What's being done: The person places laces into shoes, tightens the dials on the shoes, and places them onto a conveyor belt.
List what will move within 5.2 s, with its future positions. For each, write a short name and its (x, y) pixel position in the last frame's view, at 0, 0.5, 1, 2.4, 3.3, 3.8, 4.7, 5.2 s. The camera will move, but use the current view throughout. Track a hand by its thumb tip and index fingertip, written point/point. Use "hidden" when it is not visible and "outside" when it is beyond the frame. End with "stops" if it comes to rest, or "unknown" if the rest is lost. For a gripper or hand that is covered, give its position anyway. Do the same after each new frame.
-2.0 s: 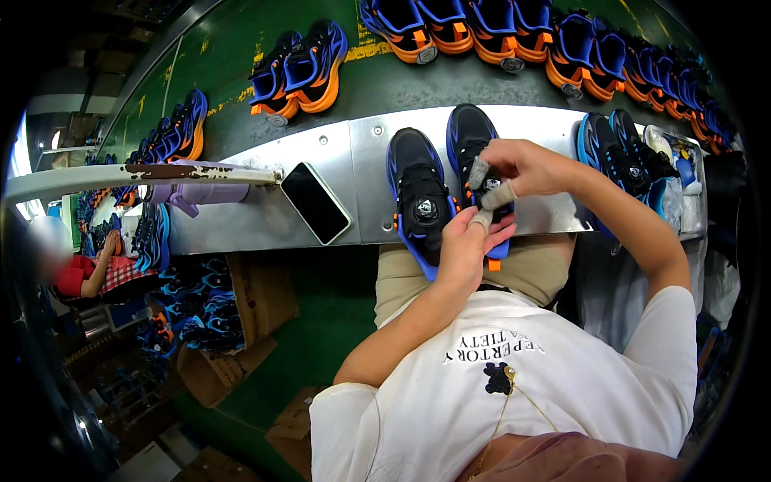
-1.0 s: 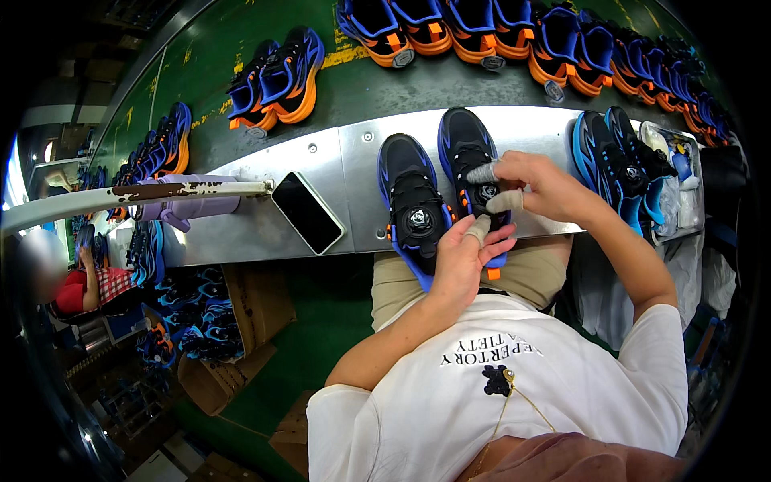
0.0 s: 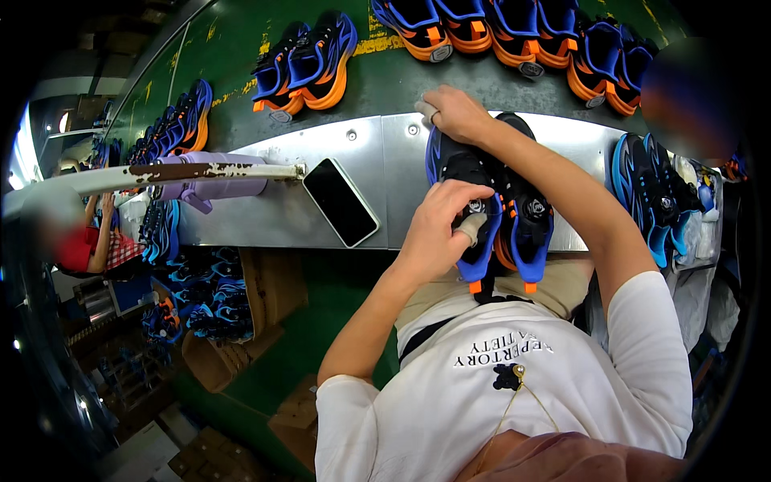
black, blue and orange sneaker: (465, 199) (463, 197) (464, 198) (471, 193) (486, 183) (413, 114) (338, 58) (338, 58)
black, blue and orange sneaker: (525, 202) (525, 202) (525, 202) (525, 202) (538, 187) (475, 124) (392, 53) (392, 53)
black, blue and orange sneaker: (413, 24) (413, 24) (413, 24) (413, 24) (383, 11) outside (511, 193) (504, 189)
black, blue and orange sneaker: (464, 19) (464, 19) (464, 19) (464, 19) outside outside (567, 194) (567, 192)
left hand: (484, 222)/(486, 188) (486, 226)/(483, 185) (487, 217)/(469, 181) (472, 222)/(484, 222) (526, 271)/(536, 239) (459, 173)/(451, 148) (491, 190)/(502, 156) (507, 236)/(521, 207)
right hand: (420, 109)/(423, 105) (418, 109)/(426, 110) (420, 110)/(428, 113) (492, 218)/(484, 195) (405, 59)/(403, 17) outside (556, 191)/(550, 162) (572, 231)/(565, 210)

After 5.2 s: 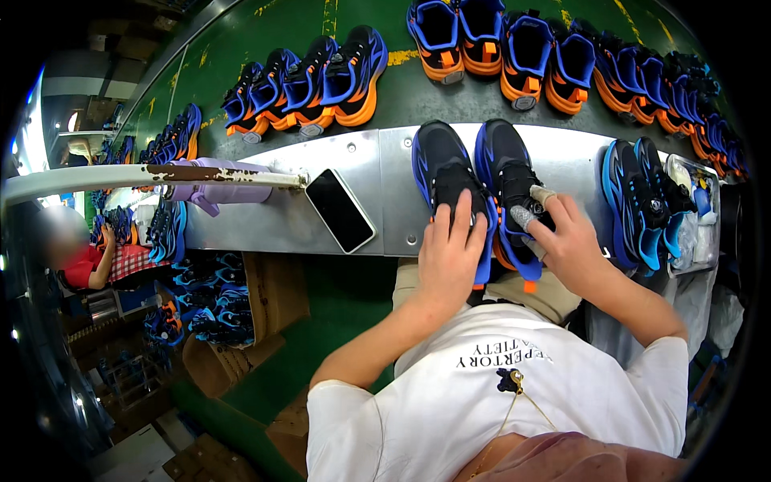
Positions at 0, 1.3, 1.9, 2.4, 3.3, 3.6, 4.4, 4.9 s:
black, blue and orange sneaker: (452, 196) (460, 196) (472, 199) (477, 196) (498, 194) stops
black, blue and orange sneaker: (510, 193) (515, 201) (526, 198) (533, 199) (535, 194) (538, 194) (543, 195) (546, 195)
left hand: (468, 244)/(479, 215) (493, 207)/(494, 199) (483, 213)/(494, 191) (503, 219)/(501, 192) (538, 233)/(545, 223) (541, 234)/(547, 226) (547, 252)/(553, 249) (542, 229)/(552, 225)
right hand: (537, 237)/(525, 215) (533, 211)/(528, 184) (537, 211)/(534, 188) (535, 225)/(535, 198) (539, 224)/(539, 201) (536, 220)/(542, 196) (538, 220)/(541, 197) (542, 218)/(540, 197)

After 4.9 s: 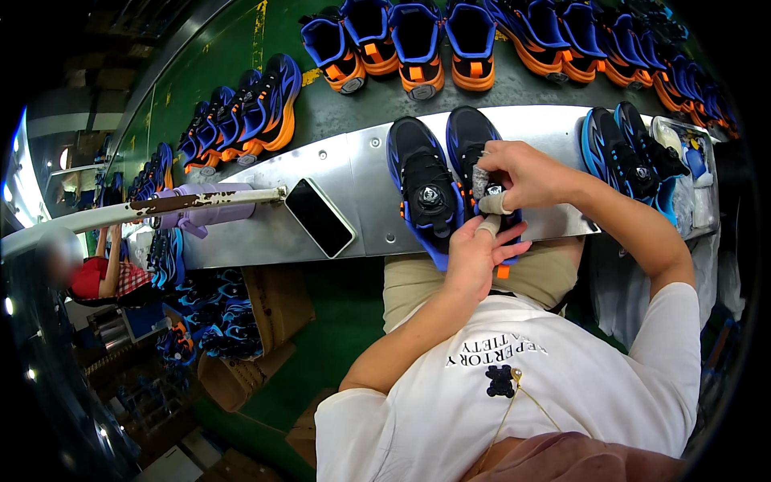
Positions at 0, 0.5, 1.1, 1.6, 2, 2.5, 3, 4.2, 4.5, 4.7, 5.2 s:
black, blue and orange sneaker: (425, 189) (425, 189) (425, 190) (443, 190) (447, 192) (451, 189) (456, 189) (460, 182) (465, 181) (457, 167) (359, 65)
black, blue and orange sneaker: (482, 181) (485, 180) (481, 188) (490, 177) (490, 177) (490, 177) (490, 177) (490, 177) (523, 183) (518, 167) (397, 42)
black, blue and orange sneaker: (417, 48) (417, 48) (417, 48) (417, 48) (417, 48) (417, 48) (417, 48) (417, 48) (397, 48) (436, 38) (457, 20)
black, blue and orange sneaker: (470, 43) (470, 43) (470, 43) (470, 43) (470, 43) (470, 43) (470, 43) (470, 43) (442, 37) (489, 30) (504, 19)
left hand: (494, 216)/(508, 209) (501, 215)/(513, 205) (455, 196)/(448, 173) (460, 204)/(464, 176) (468, 216)/(465, 179) (469, 202)/(460, 168) (483, 197)/(456, 181) (478, 235)/(480, 207) (507, 254)/(525, 222) (504, 241)/(506, 217) (410, 93)/(390, 78)
right hand: (490, 204)/(488, 182) (505, 199)/(502, 175) (459, 151)/(453, 126) (402, 150)/(399, 128) (407, 146)/(403, 127) (411, 145)/(408, 126) (416, 144)/(413, 124) (406, 100)/(409, 76) (404, 99)/(413, 74) (468, 80)/(475, 53) (494, 45)/(498, 24)

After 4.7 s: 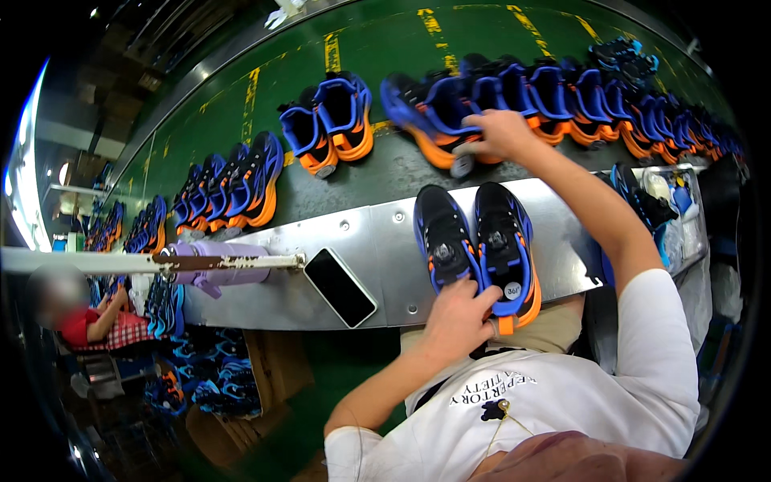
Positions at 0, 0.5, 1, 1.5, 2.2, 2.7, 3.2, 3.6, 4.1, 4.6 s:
black, blue and orange sneaker: (447, 249) (351, 142) stops
black, blue and orange sneaker: (506, 253) (388, 121) stops
black, blue and orange sneaker: (308, 135) (308, 135) (270, 130) (283, 154) (492, 289) (492, 271) (492, 272) (498, 261) (498, 255) (494, 254)
black, blue and orange sneaker: (346, 116) (346, 116) (305, 101) (267, 97) (562, 276) (561, 249) (562, 260) (562, 261) (561, 264) (553, 267)
black, blue and orange sneaker: (428, 118) (450, 93) (439, 96) (442, 96) (448, 113) stops
black, blue and orange sneaker: (479, 106) (496, 88) (491, 91) (491, 95) (504, 120) stops
left hand: (494, 318)/(495, 296) (403, 172)/(383, 156) (310, 133)/(296, 113) (285, 117)/(270, 129) (484, 295)/(478, 271) (489, 288)/(504, 267) (490, 285)/(507, 258) (491, 261)/(506, 238) (494, 271)/(511, 238) (511, 252)/(508, 237)
right hand: (459, 154)/(466, 125) (484, 115)/(489, 91) (472, 130)/(474, 106) (473, 128)/(470, 96) (533, 244)/(535, 197) (558, 230)/(551, 211) (567, 255)/(558, 247) (549, 244)/(543, 236) (555, 271)/(544, 247) (562, 259)/(551, 239)

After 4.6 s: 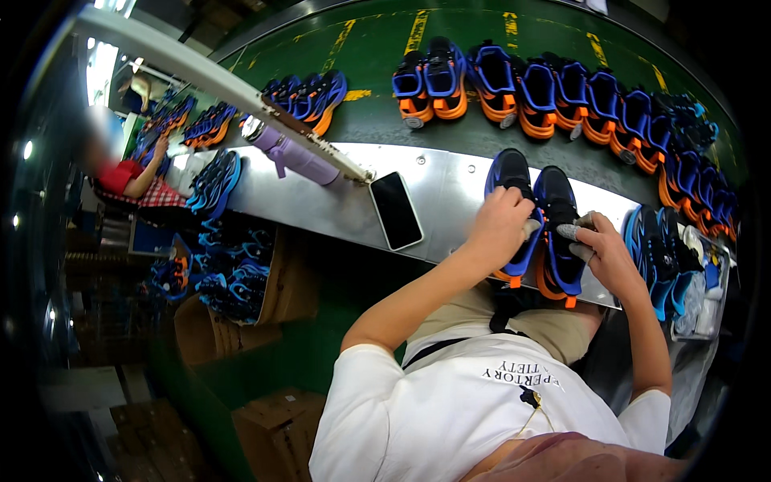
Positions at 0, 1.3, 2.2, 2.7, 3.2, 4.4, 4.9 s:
black, blue and orange sneaker: (558, 233) (575, 230) (590, 230) (593, 226) stops
left hand: (529, 225)/(530, 209) (530, 231)/(537, 217) (563, 276)/(567, 279) (568, 274)/(574, 276) (569, 276)/(575, 278) (568, 275)/(575, 278) (573, 281)/(580, 289)
right hand: (573, 251)/(567, 226) (568, 258)/(578, 236) (572, 266)/(577, 239) (578, 264)/(584, 239) (574, 265)/(580, 242) (569, 266)/(579, 247) (573, 260)/(581, 242)

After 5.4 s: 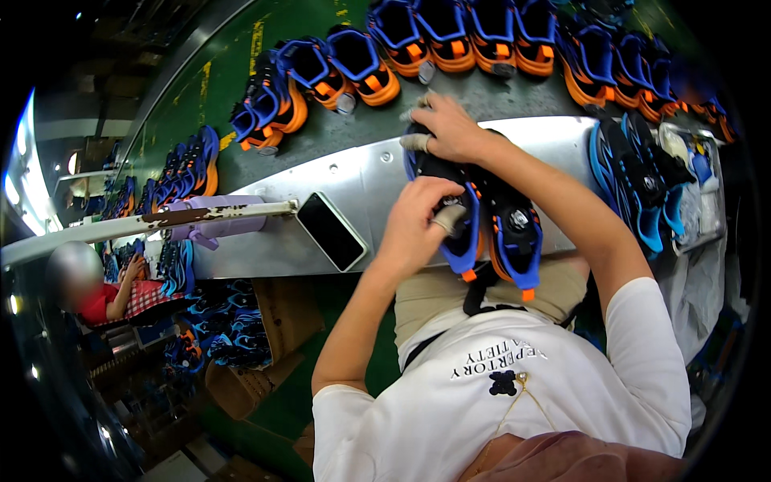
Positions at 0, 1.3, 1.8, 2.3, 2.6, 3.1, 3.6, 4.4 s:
black, blue and orange sneaker: (445, 196) (458, 196) (460, 197) (459, 194) (464, 195) (465, 193) (467, 188) (295, 117)
black, blue and orange sneaker: (508, 217) (508, 217) (508, 217) (508, 217) (508, 217) (508, 217) (525, 202) (348, 112)
black, blue and orange sneaker: (314, 74) (314, 74) (314, 74) (314, 74) (314, 74) (314, 74) (314, 74) (397, 25)
black, blue and orange sneaker: (363, 65) (363, 65) (363, 65) (363, 65) (363, 65) (363, 65) (311, 82) outside
left hand: (461, 212)/(457, 187) (482, 216)/(463, 179) (481, 215)/(475, 195) (464, 235)/(480, 231) (469, 221)/(485, 217) (473, 218)/(489, 214) (539, 266)/(546, 243) (386, 141)/(364, 119)
right hand: (410, 146)/(411, 123) (421, 144)/(417, 127) (425, 144)/(422, 129) (477, 222)/(466, 192) (480, 215)/(474, 187) (507, 213)/(476, 192) (344, 98)/(339, 65) outside

